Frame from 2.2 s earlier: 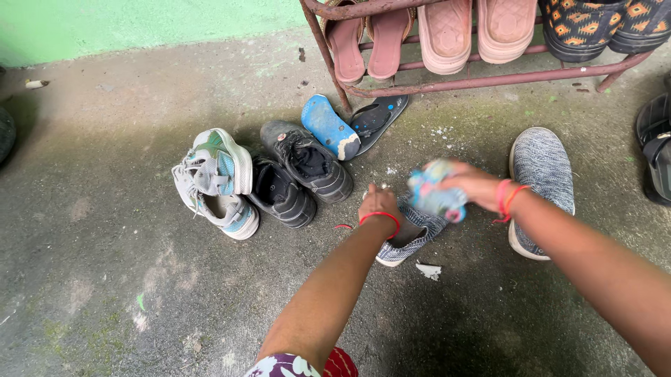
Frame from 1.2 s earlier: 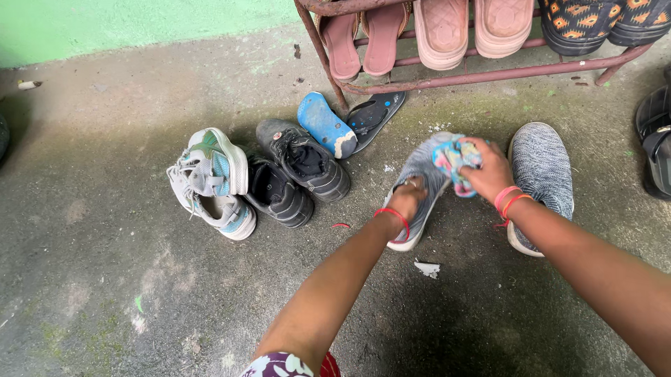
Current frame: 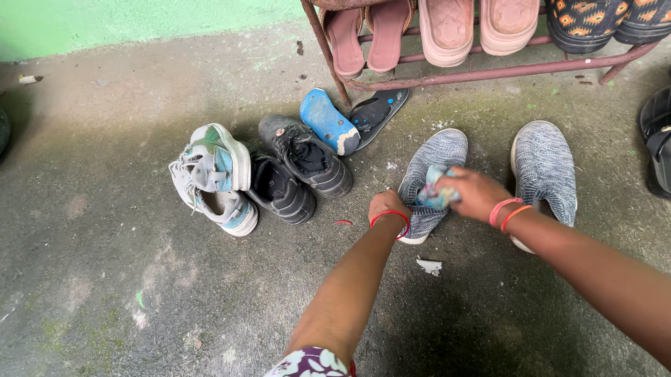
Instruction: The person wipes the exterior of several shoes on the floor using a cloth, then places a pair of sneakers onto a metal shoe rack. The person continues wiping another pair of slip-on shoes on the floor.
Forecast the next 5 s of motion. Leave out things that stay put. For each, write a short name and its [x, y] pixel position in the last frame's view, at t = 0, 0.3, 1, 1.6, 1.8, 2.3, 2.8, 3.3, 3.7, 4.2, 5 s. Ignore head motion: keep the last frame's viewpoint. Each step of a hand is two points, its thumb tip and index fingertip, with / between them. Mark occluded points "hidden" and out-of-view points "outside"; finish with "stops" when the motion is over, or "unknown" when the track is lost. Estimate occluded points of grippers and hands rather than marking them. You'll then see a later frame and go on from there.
blue multicolored cloth: [437, 188] [408, 190] [430, 177] [428, 184] [430, 196] [407, 200] [404, 198] [417, 190] [431, 205] [420, 196] [459, 192]
left hand: [410, 214]/[396, 203] [395, 201]/[387, 203] [393, 204]/[392, 204] [395, 203]/[393, 203] [396, 202]/[395, 202] [388, 190]/[390, 201] [383, 181]/[380, 197] [386, 182]/[391, 202] [388, 180]/[396, 202] [385, 179]/[392, 201] [412, 179]/[393, 187]
right hand: [452, 203]/[435, 187] [433, 207]/[412, 180] [444, 204]/[430, 176] [439, 209]/[426, 174] [434, 230]/[428, 207] [415, 210]/[409, 184] [413, 202]/[409, 182] [437, 196]/[433, 178] [434, 219]/[431, 206] [417, 219]/[412, 199] [460, 189]/[451, 177]

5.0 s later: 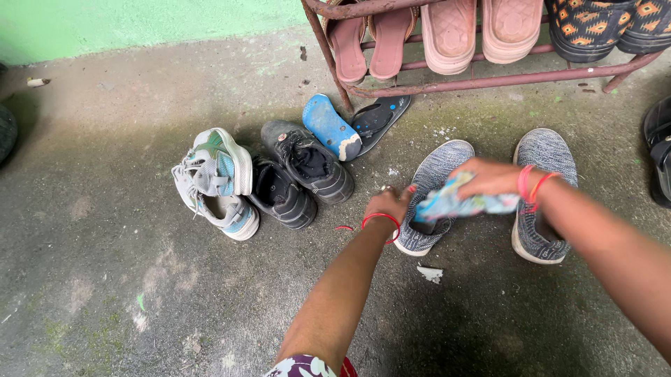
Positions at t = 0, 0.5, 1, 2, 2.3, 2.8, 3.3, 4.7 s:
blue multicolored cloth: [459, 201] [485, 169] [488, 169] [583, 233] [594, 231] [570, 224] [501, 202] [487, 197]
grey knit slip-on shoe: [545, 193] [545, 193] [545, 193] [569, 191] [553, 189] [519, 210] [505, 212] [493, 210]
left hand: [412, 187]/[393, 195] [422, 225]/[420, 221] [418, 215]/[419, 209] [552, 210]/[525, 205] [505, 203]/[493, 197] [484, 229]/[471, 198] [477, 223]/[469, 202] [460, 209]/[458, 193]
right hand: [460, 198]/[451, 187] [494, 186]/[500, 166] [501, 174]/[499, 154] [552, 213]/[580, 200] [563, 205]/[574, 193] [533, 216]/[530, 199] [510, 223]/[491, 196] [497, 208]/[476, 190]

